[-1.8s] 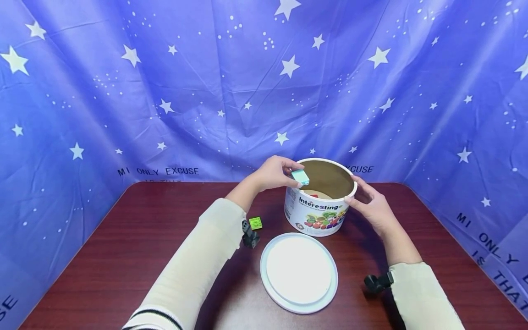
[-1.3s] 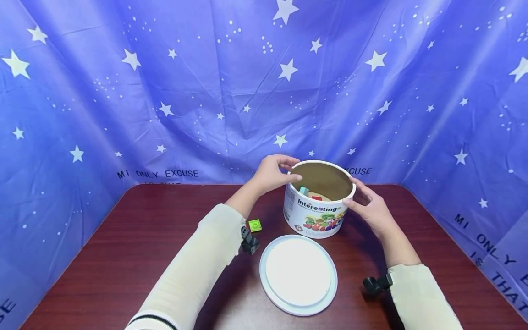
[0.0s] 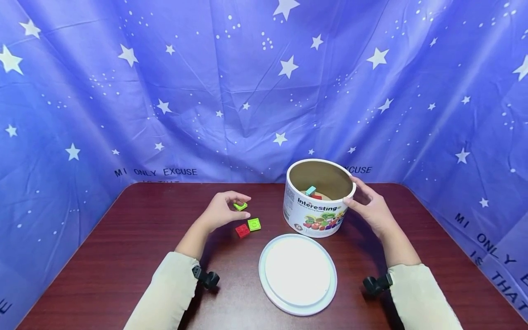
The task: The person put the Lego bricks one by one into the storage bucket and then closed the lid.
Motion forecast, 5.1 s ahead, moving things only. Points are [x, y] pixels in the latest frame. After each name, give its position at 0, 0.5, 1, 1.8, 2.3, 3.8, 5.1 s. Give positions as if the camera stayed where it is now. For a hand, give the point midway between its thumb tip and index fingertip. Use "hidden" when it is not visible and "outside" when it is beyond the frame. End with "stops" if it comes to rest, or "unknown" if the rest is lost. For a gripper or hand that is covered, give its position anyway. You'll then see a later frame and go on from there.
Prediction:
red Lego brick: [243, 231] [243, 231] [242, 230] [242, 226] [246, 221] [286, 185] hidden
left hand: [253, 209] [247, 223] [248, 232] [246, 226] [252, 224] [295, 186] [303, 171]

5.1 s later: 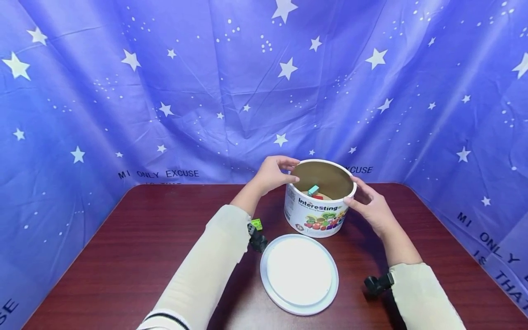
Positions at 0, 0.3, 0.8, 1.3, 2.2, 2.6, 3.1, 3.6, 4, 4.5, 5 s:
lime green Lego brick: [257, 224] [257, 224] [257, 224] [257, 224] [257, 224] [255, 225] [256, 222] [260, 213] [268, 202] [277, 191] [288, 180]
left hand: [303, 171] [293, 177] [280, 192] [266, 209] [259, 223] [262, 229] [263, 225] [267, 213] [275, 204] [284, 192] [295, 182]

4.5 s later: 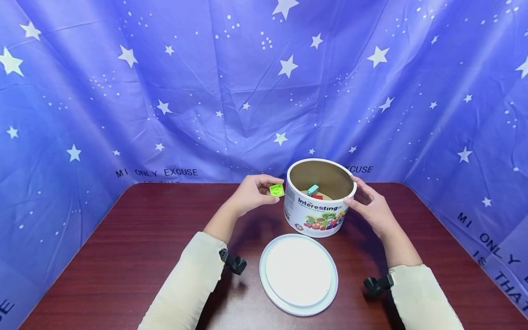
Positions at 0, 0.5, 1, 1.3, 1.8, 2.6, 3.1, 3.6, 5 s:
lime green Lego brick: [277, 191] [288, 180] [298, 171] [304, 173] hidden hidden hidden hidden hidden
lime green Lego brick: [242, 205] [242, 205] [242, 205] [242, 205] [242, 205] [242, 205] [242, 205] [241, 204] [261, 193]
left hand: [284, 192] [295, 182] [305, 173] [310, 174] [305, 173] [261, 192] [246, 200] [249, 206] [268, 194]

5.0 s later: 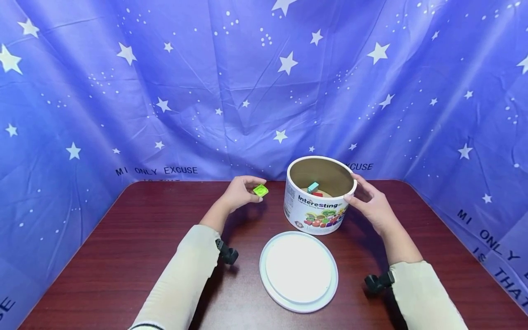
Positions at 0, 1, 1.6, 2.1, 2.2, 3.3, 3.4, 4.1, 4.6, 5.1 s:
lime green Lego brick: [261, 191] [298, 173] hidden hidden hidden hidden hidden hidden hidden hidden
left hand: [268, 192] [306, 174] [312, 164] [296, 174] [291, 177] [257, 230] [257, 237] [262, 256] [266, 261] [266, 260]
right hand: [354, 185] [353, 185] [353, 185] [353, 185] [353, 185] [347, 249] [346, 257] [341, 276] [338, 275] [337, 271]

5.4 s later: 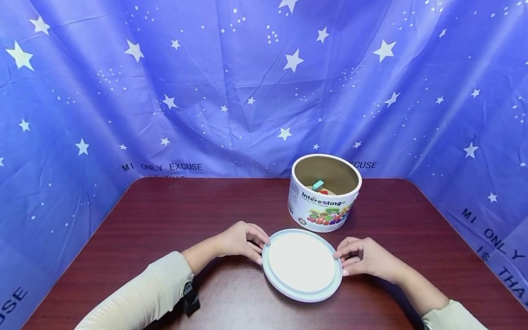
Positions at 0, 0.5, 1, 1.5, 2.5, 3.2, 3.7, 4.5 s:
round white bucket lid: [302, 264] [303, 253] [306, 240] [313, 212] [325, 186] [327, 174] stops
left hand: [269, 255] [269, 241] [271, 225] [274, 205] [293, 183] [303, 174] stops
right hand: [343, 266] [347, 254] [350, 245] [358, 223] [366, 191] [362, 182] [361, 178] [353, 181]

